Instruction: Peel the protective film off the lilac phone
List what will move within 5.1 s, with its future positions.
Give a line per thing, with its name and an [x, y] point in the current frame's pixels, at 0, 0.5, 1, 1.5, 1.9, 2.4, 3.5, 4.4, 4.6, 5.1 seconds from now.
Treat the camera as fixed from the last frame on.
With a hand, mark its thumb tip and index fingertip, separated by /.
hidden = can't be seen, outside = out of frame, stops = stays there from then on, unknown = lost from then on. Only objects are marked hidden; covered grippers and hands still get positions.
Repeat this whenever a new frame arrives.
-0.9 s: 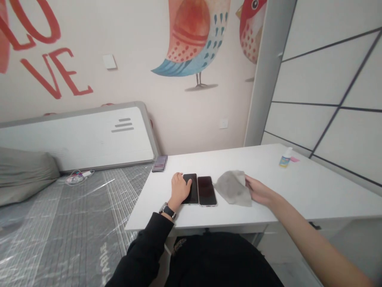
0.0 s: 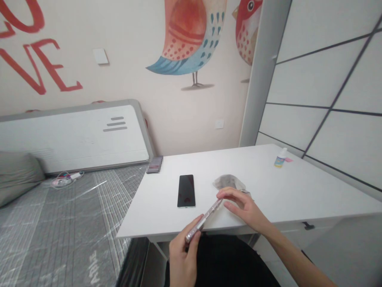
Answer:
lilac phone: [204, 220] [208, 240] [210, 242] [210, 241] [201, 235] [200, 225] [209, 260] [212, 264] [214, 265] [215, 268]
clear phone case: [204, 220] [208, 239] [210, 241] [210, 240] [201, 234] [200, 224] [209, 260] [212, 262] [214, 264] [216, 267]
left hand: [198, 233]/[201, 220] [205, 242]/[201, 220] [208, 245]/[208, 235] [209, 246]/[210, 236] [201, 236]/[200, 225] [198, 227]/[195, 218] [199, 235]/[224, 246] [206, 238]/[228, 249] [209, 243]/[230, 252] [209, 242]/[231, 256]
right hand: [223, 202]/[218, 199] [225, 233]/[230, 226] [229, 241]/[236, 228] [227, 238]/[233, 225] [219, 220]/[225, 216] [214, 214]/[218, 213] [213, 236]/[218, 226] [221, 241]/[221, 222] [224, 243]/[225, 230] [226, 245]/[228, 236]

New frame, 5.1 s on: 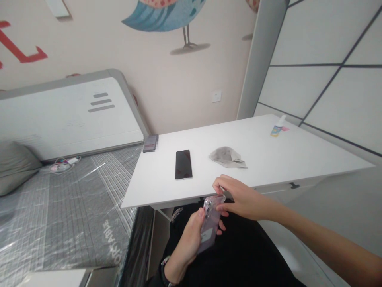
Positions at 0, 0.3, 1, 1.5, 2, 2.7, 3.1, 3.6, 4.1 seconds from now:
lilac phone: [209, 223] [207, 221] [206, 219] [203, 217] [203, 218] [210, 221] [213, 227] [185, 222] [199, 223]
clear phone case: [210, 222] [207, 221] [206, 218] [204, 216] [204, 216] [211, 219] [215, 226] [223, 188] [201, 165]
left hand: [203, 204]/[223, 213] [199, 200]/[220, 207] [199, 198]/[211, 197] [196, 198]/[210, 196] [194, 197]/[209, 196] [209, 208]/[208, 196] [214, 217]/[210, 198] [174, 202]/[185, 193] [200, 221]/[203, 203]
right hand: [219, 205]/[221, 198] [217, 191]/[220, 186] [209, 201]/[207, 191] [220, 193]/[214, 180] [225, 191]/[214, 176] [211, 204]/[209, 182] [211, 209]/[210, 198] [215, 162]/[218, 157] [217, 143]/[219, 144]

